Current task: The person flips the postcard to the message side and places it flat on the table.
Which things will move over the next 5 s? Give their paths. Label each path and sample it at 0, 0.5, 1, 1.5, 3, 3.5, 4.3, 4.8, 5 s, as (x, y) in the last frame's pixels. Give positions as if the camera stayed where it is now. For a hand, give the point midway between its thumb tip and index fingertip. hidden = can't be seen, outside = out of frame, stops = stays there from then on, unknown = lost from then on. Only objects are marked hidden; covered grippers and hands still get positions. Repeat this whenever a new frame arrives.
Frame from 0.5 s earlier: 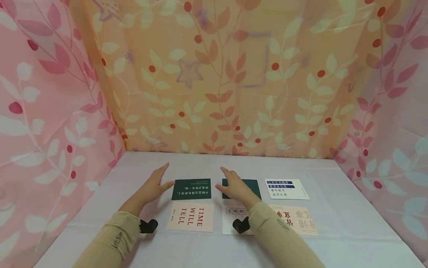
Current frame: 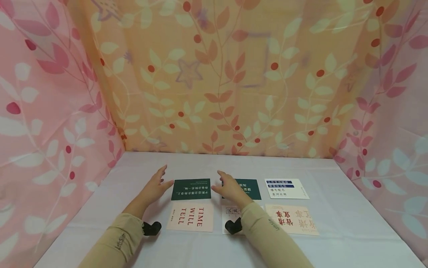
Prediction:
left hand: (169, 174) (168, 177) (168, 180) (169, 181) (170, 184) stops
right hand: (214, 179) (213, 182) (212, 182) stops

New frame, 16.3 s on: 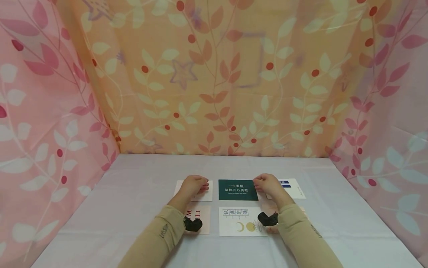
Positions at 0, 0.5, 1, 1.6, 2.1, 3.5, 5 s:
left hand: (206, 182) (211, 185) (213, 185) (213, 185) (214, 185) (215, 182) (215, 181)

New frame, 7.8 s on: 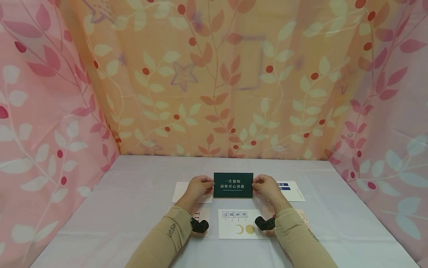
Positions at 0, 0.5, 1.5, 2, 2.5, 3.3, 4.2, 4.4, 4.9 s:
right hand: (253, 184) (253, 184) (252, 184) (250, 184) (250, 187) (251, 187) (252, 191) stops

